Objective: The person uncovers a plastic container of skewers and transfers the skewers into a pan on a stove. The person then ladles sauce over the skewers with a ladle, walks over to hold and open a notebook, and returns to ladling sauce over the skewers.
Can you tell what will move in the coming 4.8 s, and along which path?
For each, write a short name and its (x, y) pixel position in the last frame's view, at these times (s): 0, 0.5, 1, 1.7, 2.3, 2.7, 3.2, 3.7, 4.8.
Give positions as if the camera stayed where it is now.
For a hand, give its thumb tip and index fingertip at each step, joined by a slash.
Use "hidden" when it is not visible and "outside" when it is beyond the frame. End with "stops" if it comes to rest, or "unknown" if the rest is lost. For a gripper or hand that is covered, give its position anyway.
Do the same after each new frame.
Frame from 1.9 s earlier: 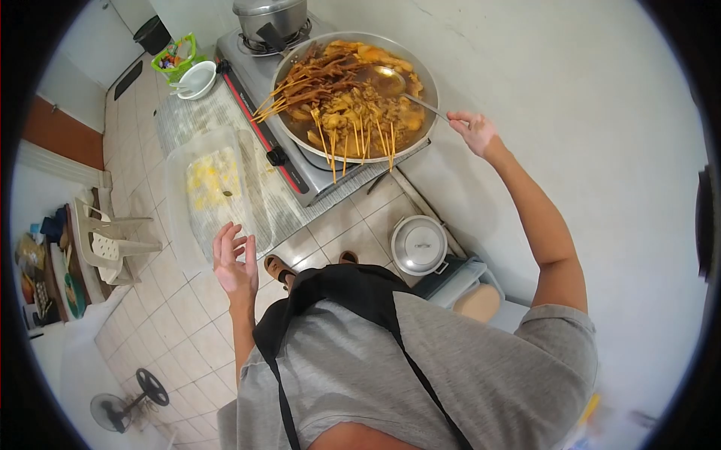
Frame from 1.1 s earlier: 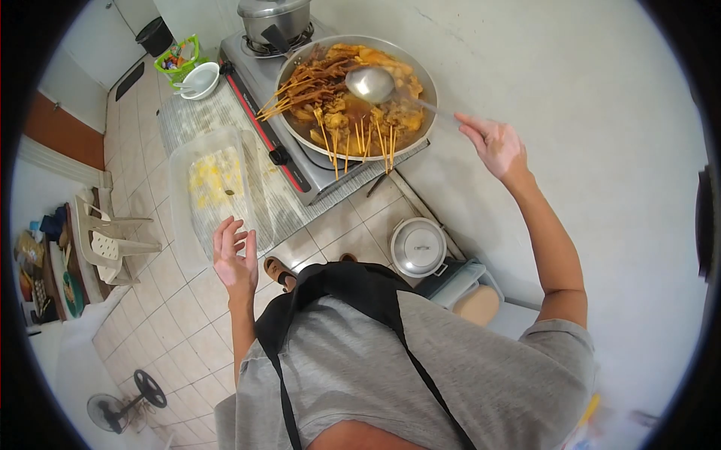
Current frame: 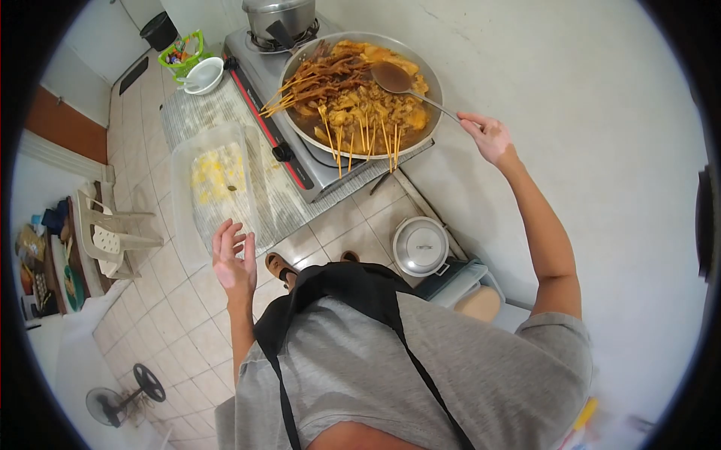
metal ladle: (412, 92) (394, 93) (414, 92) (409, 95) (408, 82) (412, 95) (414, 95) (400, 86) (413, 105)
right hand: (464, 121)/(462, 118) (464, 128)/(462, 119) (459, 118)/(457, 113) (461, 124)/(460, 120) (466, 117)/(466, 109) (458, 120)/(456, 116) (462, 120)/(459, 114) (460, 126)/(459, 121) (461, 147)/(462, 142)

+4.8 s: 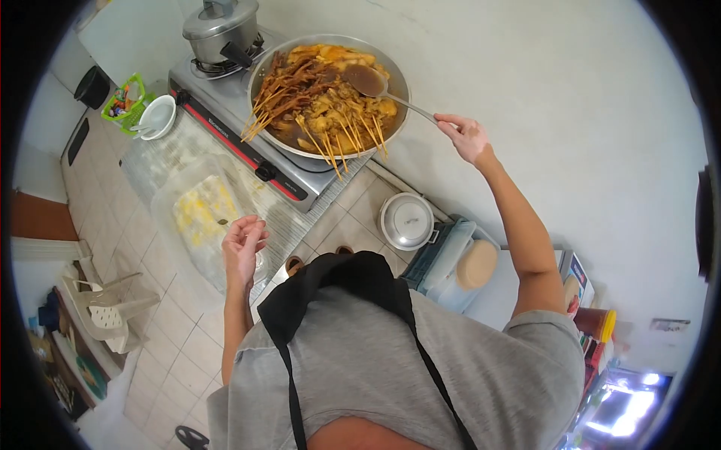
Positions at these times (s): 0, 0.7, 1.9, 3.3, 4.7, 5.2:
metal ladle: (388, 96) (378, 89) (371, 88) (372, 90) (381, 77) (371, 89)
left hand: (257, 224)/(257, 217) (258, 226)/(255, 220) (261, 229)/(255, 223) (257, 238)/(251, 233) (258, 237)/(251, 231) (252, 244)/(246, 239)
right hand: (441, 125)/(439, 120) (421, 109)/(420, 106) (418, 107)/(415, 103) (420, 106)/(418, 104) (436, 102)/(433, 96) (419, 106)/(418, 104)

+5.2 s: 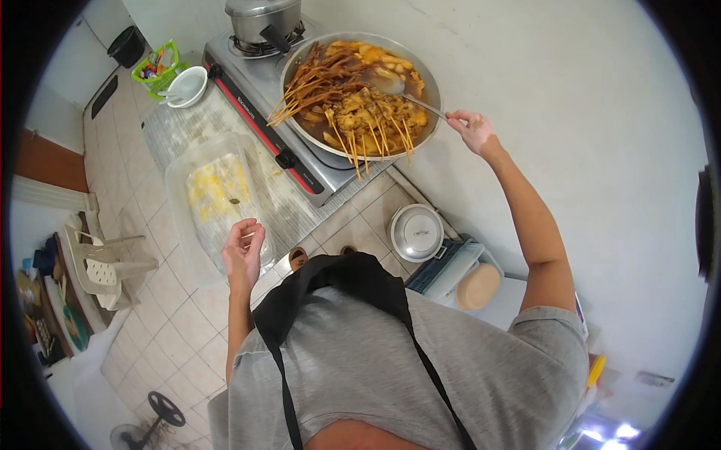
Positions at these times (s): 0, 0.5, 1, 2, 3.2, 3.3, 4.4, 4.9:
metal ladle: (406, 96) (408, 95) (418, 81) (411, 95) stops
left hand: (261, 229)/(255, 223) (260, 225)/(254, 219) (266, 221)/(261, 214) (263, 225)/(257, 218) (268, 227)/(262, 219) (268, 227)/(262, 220) (269, 227)/(262, 220) (266, 187)/(258, 178)
right hand: (450, 120)/(450, 118) (459, 123)/(457, 120) (470, 117)/(470, 111) (459, 125)/(457, 122) (449, 126)/(449, 123) stops

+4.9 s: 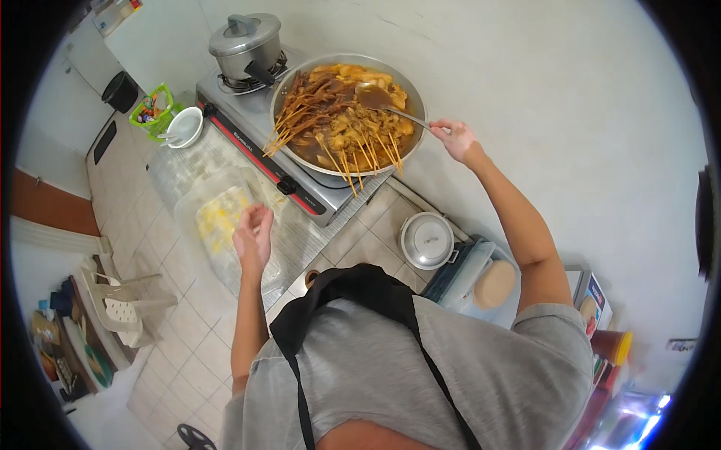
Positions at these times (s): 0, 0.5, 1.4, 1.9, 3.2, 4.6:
metal ladle: (390, 109) (380, 91) (404, 116) (387, 106) (399, 90) (374, 99)
left hand: (269, 214)/(262, 206) (277, 135)/(269, 125) (285, 125)/(279, 119) (286, 127)/(282, 127) (251, 204)/(240, 194) (279, 262)/(267, 255)
right hand: (433, 130)/(433, 127) (420, 112)/(420, 105) (416, 139)/(416, 131) (422, 128)/(420, 126) (442, 112)/(439, 109) (428, 122)/(420, 112)

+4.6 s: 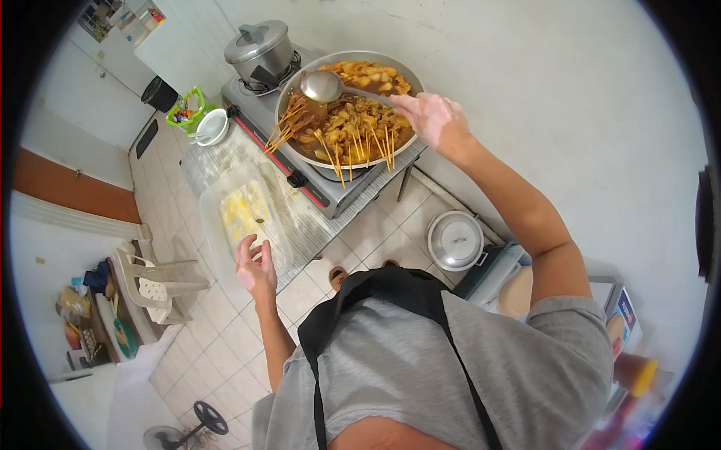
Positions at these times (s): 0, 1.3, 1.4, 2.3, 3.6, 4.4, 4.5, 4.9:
left hand: (266, 243)/(257, 237) (348, 372)/(353, 363) (363, 388)/(368, 381) (414, 448)/(417, 439) (525, 447)/(524, 442) (611, 421)/(608, 419) (619, 408)/(615, 404) (622, 400)/(615, 396)
right hand: (404, 110)/(398, 101) (388, 435)/(386, 433) outside outside outside (626, 409)/(626, 401) (625, 407)/(626, 400) (620, 403)/(622, 396)

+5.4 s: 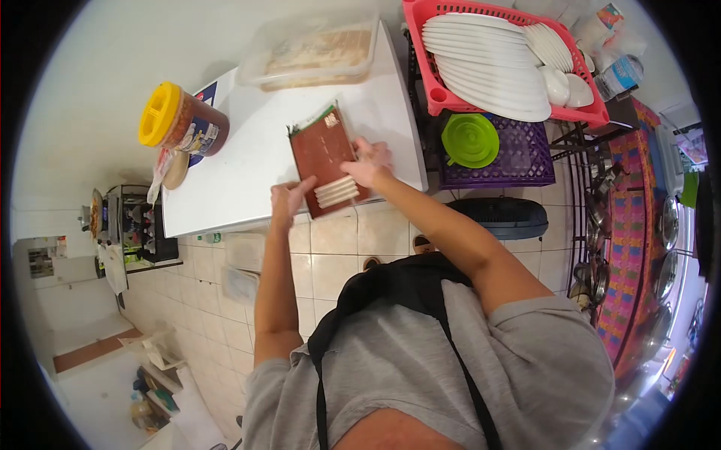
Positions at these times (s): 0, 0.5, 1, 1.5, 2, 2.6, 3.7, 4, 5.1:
stack of brown and green notebooks: (327, 161) (474, 191) (475, 143) (472, 146) (450, 161) hidden hidden hidden hidden
left hand: (314, 180)/(304, 186) (417, 215)/(403, 198) (375, 232)/(365, 220) (351, 247)/(340, 239) (280, 326)/(271, 323) (235, 379)/(231, 378) (188, 380)/(189, 382) (181, 348)/(178, 344) (147, 341)/(148, 342)
right hand: (347, 167)/(353, 148) (486, 207)/(494, 193) (482, 147)/(498, 141) (479, 144)/(499, 134) (399, 256)/(404, 253) (309, 282)/(306, 279) (211, 314)/(216, 312) (218, 315)/(224, 314) (95, 275)/(97, 273)

